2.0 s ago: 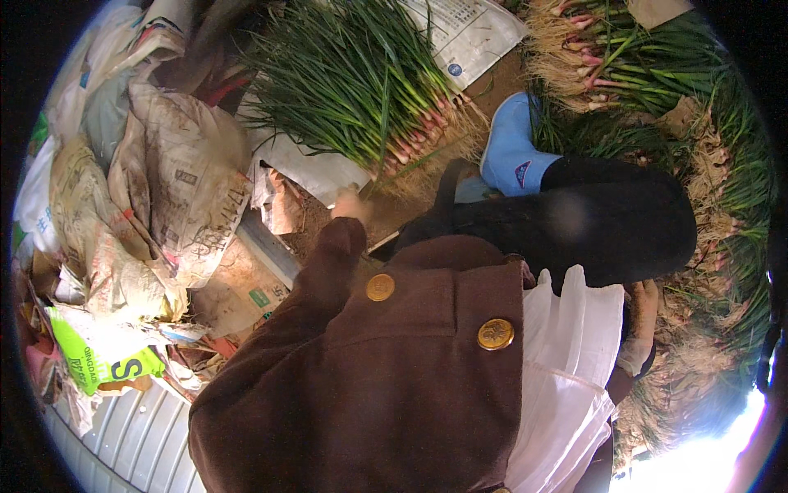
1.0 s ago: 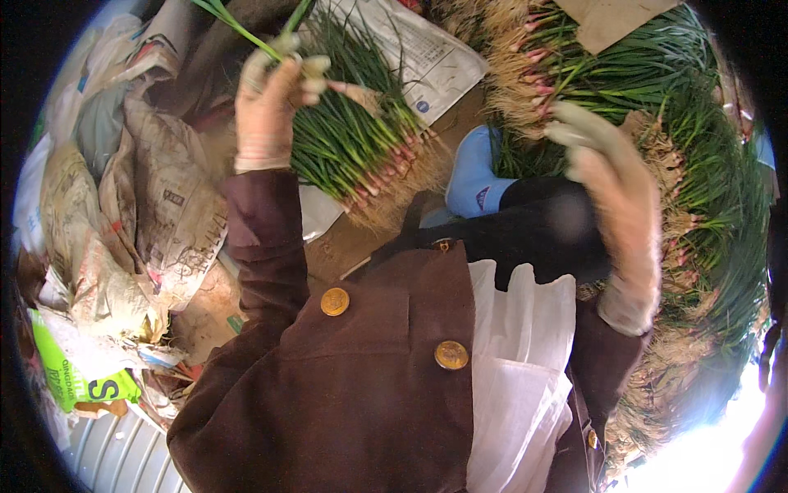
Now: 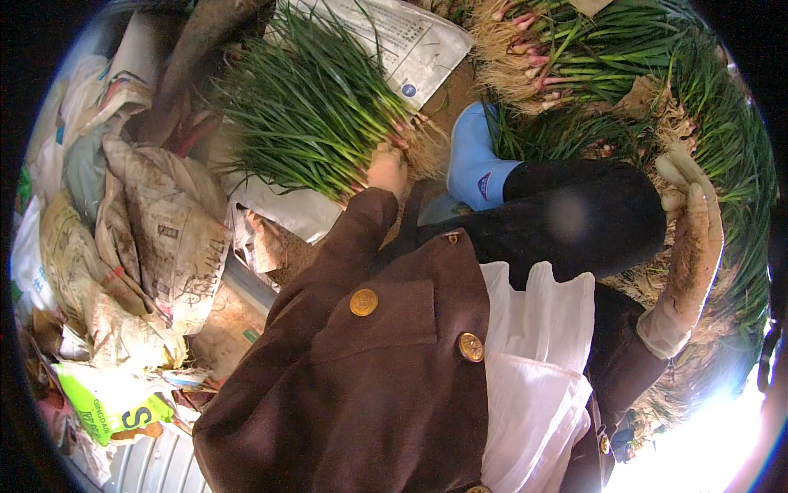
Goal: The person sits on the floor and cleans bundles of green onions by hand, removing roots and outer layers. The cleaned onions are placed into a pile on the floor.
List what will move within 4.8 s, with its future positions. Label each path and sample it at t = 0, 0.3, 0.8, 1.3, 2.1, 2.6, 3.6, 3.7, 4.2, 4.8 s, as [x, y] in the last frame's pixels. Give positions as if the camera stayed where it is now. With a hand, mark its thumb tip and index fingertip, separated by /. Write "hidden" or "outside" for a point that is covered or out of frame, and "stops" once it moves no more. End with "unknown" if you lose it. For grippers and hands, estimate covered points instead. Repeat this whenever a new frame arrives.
left hand: [404, 168]/[399, 154] [403, 168]/[400, 159] [383, 142]/[390, 140] [374, 145]/[371, 148] [372, 151]/[366, 157] [376, 157]/[370, 162] [346, 179]/[348, 183] [353, 182]/[350, 183] [369, 192]/[365, 181] [360, 206]/[365, 181]
right hand: [694, 184]/[676, 151] [691, 187]/[673, 158] [702, 202]/[683, 169] [705, 195]/[687, 165] [703, 199]/[683, 168] [701, 201]/[682, 170] stops

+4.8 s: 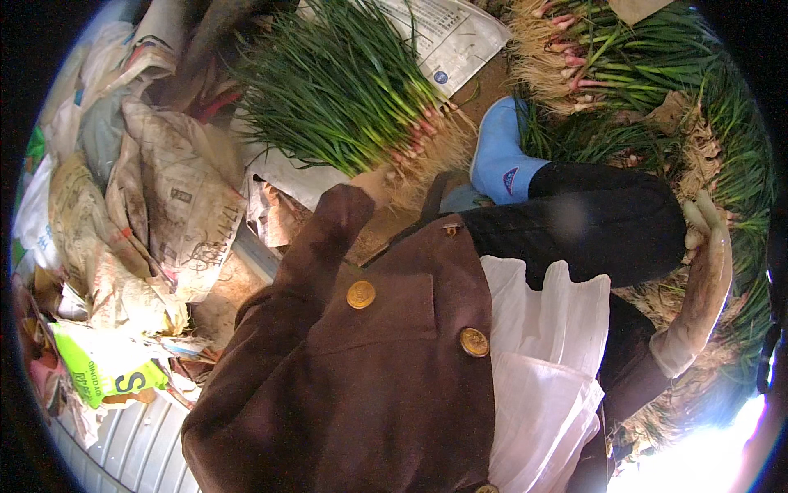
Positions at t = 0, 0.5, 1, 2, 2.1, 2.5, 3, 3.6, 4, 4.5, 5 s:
small bunch of green onions: hidden hidden hidden hidden hidden [748, 360] [738, 295] [747, 288] [734, 277] [719, 269] [740, 183]
left hand: [381, 186]/[389, 162] [412, 198]/[416, 184] [351, 237]/[347, 237] [723, 119]/[707, 121] [750, 160]/[733, 155] [762, 291]/[754, 279] [733, 294]/[727, 292] [747, 288]/[736, 296] [721, 281]/[721, 286] [706, 267]/[702, 275] [737, 205]/[730, 203]
right hand: [720, 226]/[704, 195] [728, 230]/[715, 193] [731, 237]/[718, 199] [710, 364]/[708, 359] [726, 359]/[723, 359] [739, 362]/[740, 354] [713, 325]/[714, 315] [726, 329]/[735, 307] [735, 290]/[728, 280] [720, 298]/[715, 288] [719, 227]/[716, 231]

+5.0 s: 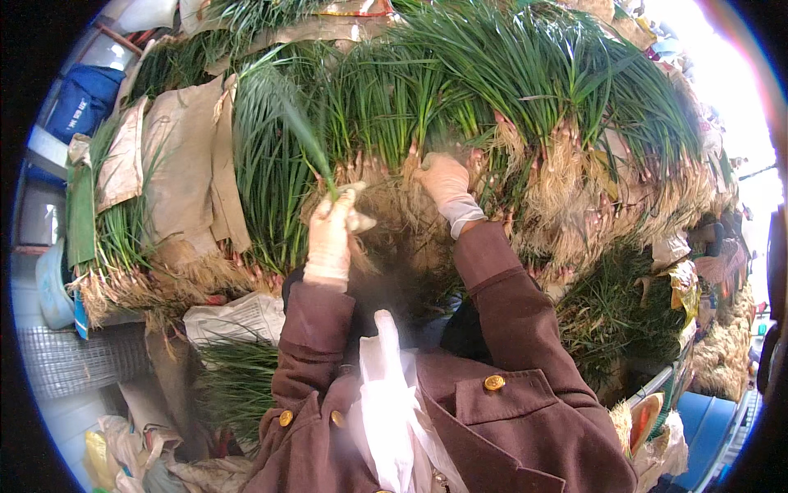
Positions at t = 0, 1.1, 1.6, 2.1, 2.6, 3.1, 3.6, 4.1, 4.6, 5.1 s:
small bunch of green onions: [330, 185] [358, 246] [321, 242] [316, 222] [311, 208] [318, 188] [400, 183] [366, 208] [374, 224] [371, 231]
left hand: [345, 192]/[357, 188] [372, 254]/[378, 234] [325, 262]/[338, 223] [325, 234]/[331, 201] [312, 231]/[324, 193] [327, 189]/[342, 190] [415, 192]/[415, 190] [382, 225]/[387, 222] [383, 245]/[393, 239] [383, 257]/[381, 250]
right hand: [413, 168]/[425, 165] [425, 185]/[416, 185] [391, 261]/[395, 261] [346, 233]/[342, 229] [356, 228]/[350, 222] [422, 155]/[429, 158] [406, 222]/[403, 217] [414, 211]/[408, 202] [397, 218]/[389, 221] [386, 218]/[387, 211]

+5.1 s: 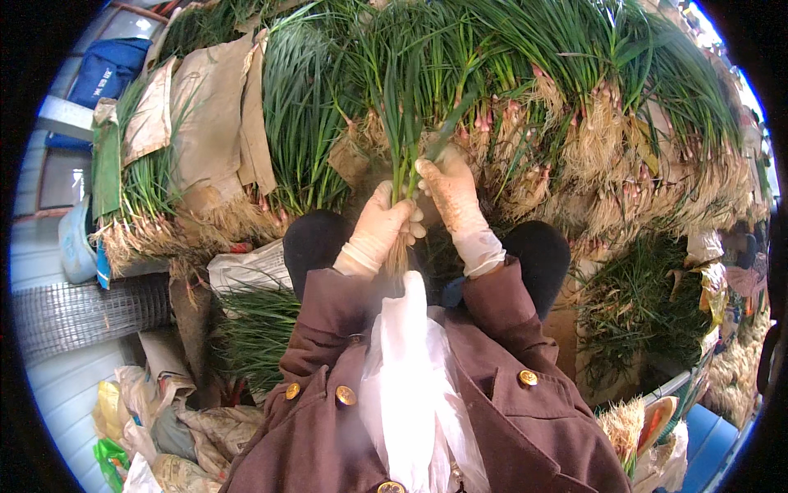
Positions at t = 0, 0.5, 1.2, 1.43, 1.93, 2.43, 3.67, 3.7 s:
small bunch of green onions: [403, 173] [392, 182] [327, 128] [409, 121] [448, 144] [405, 171] [223, 177] [231, 171]
left hand: [413, 200]/[411, 193] [399, 217]/[398, 204] [348, 132]/[351, 129] [427, 133]/[424, 125] [461, 174]/[456, 165] [417, 193]/[417, 194] [235, 192]/[248, 180] [244, 184]/[255, 174]
right hand: [419, 160]/[421, 154] [416, 150]/[414, 135] [447, 105]/[457, 107] [434, 149]/[437, 143] [460, 136]/[478, 142] [480, 168]/[474, 167] [422, 247]/[429, 224] [424, 230]/[432, 207]

